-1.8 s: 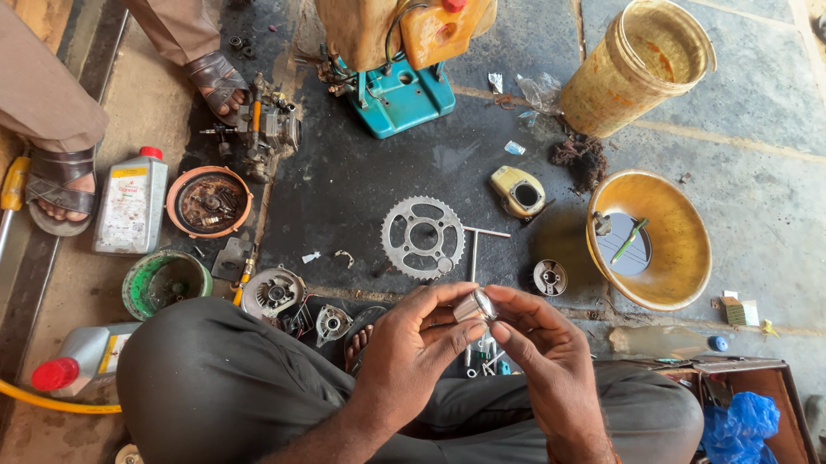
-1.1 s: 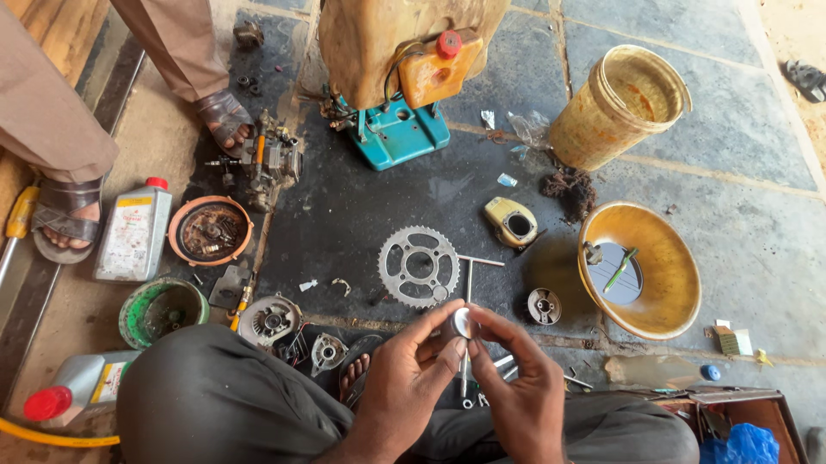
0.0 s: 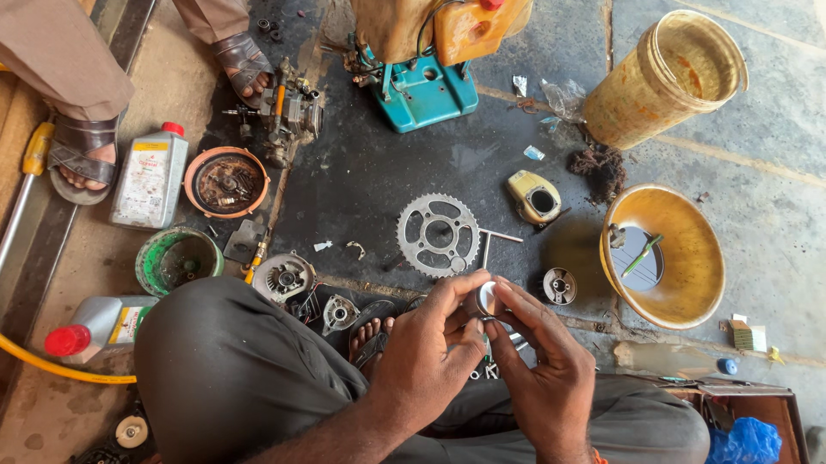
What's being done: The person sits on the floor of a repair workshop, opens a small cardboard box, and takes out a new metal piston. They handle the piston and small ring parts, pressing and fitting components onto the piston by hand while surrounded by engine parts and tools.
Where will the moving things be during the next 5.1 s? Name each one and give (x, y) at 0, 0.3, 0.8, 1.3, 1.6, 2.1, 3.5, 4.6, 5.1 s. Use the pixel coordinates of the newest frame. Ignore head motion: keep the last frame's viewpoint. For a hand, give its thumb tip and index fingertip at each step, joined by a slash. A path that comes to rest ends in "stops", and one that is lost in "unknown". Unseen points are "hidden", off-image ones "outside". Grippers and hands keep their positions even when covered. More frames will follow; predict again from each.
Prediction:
small silver metal piston: (484, 299) (482, 299) (479, 301) (483, 303) (482, 302) (485, 304) (478, 309) (492, 306) (464, 309)
left hand: (480, 328)/(484, 277) (486, 325)/(481, 277) (483, 324)/(477, 278) (483, 326)/(482, 277) (483, 326)/(481, 279) (473, 322)/(479, 284) (480, 332)/(477, 287) (483, 307)/(500, 284) (446, 301)/(469, 294)
right hand: (489, 330)/(503, 286) (487, 327)/(499, 285) (487, 331)/(498, 290) (490, 328)/(503, 290) (488, 330)/(500, 291) (491, 329)/(502, 290) (488, 335)/(502, 294) (502, 334)/(517, 289) (470, 336)/(481, 308)

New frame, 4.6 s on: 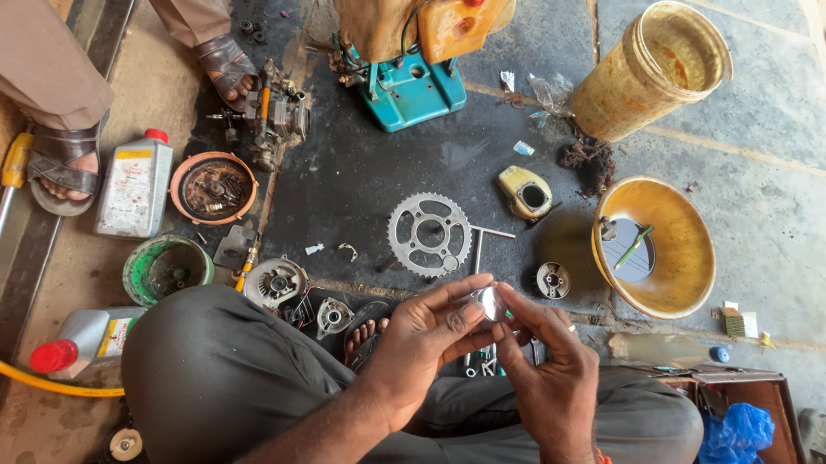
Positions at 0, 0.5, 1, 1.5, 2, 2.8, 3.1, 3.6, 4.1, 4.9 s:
small silver metal piston: (484, 304) (456, 308) (452, 319) (453, 324) (461, 322) (460, 313) (456, 307) (453, 311) (465, 314) (473, 317)
left hand: (475, 306)/(492, 282) (439, 301)/(462, 293) (431, 313)/(447, 302) (427, 310)/(447, 306) (433, 307)/(455, 307) (432, 294)/(457, 298) (431, 297)/(447, 293) (439, 307)/(449, 292) (439, 303)/(467, 287) (452, 304)/(469, 299)
right hand: (496, 332)/(508, 286) (463, 335)/(474, 307) (461, 348)/(470, 319) (454, 352)/(465, 311) (462, 346)/(473, 306) (469, 340)/(484, 295) (470, 336)/(484, 292) (464, 337)/(471, 297) (471, 342)/(476, 303) (478, 339)/(490, 307)

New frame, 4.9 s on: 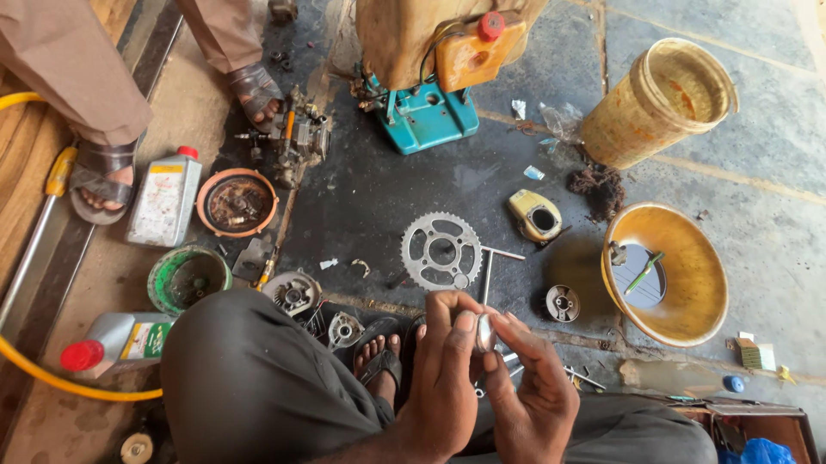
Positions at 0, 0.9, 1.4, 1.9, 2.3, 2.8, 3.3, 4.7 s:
small silver metal piston: (483, 333) (470, 336) stops
left hand: (463, 318)/(479, 314) (451, 328)/(463, 315) (446, 323)/(464, 317) (451, 321)/(468, 324) (452, 321)/(471, 325) (447, 312)/(467, 313) (456, 317)/(469, 338) (455, 298)/(464, 349)
right hand: (488, 355)/(500, 324) (478, 363)/(483, 329) (474, 362)/(482, 334) (474, 360)/(483, 329) (479, 362)/(492, 325) (473, 354)/(491, 311) (476, 359)/(480, 319) (486, 355)/(493, 304)

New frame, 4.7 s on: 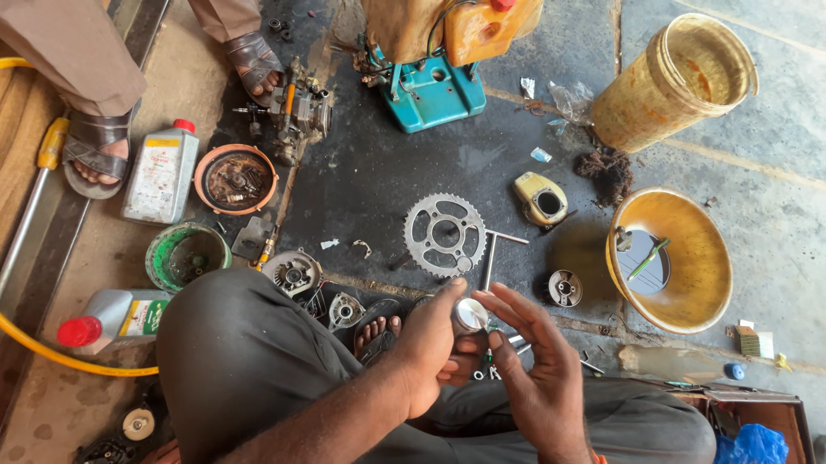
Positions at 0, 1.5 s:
small silver metal piston: (469, 316) (488, 310)
left hand: (459, 281)/(467, 332) (472, 281)/(496, 320)
right hand: (490, 338)/(498, 288) (496, 330)/(519, 281)

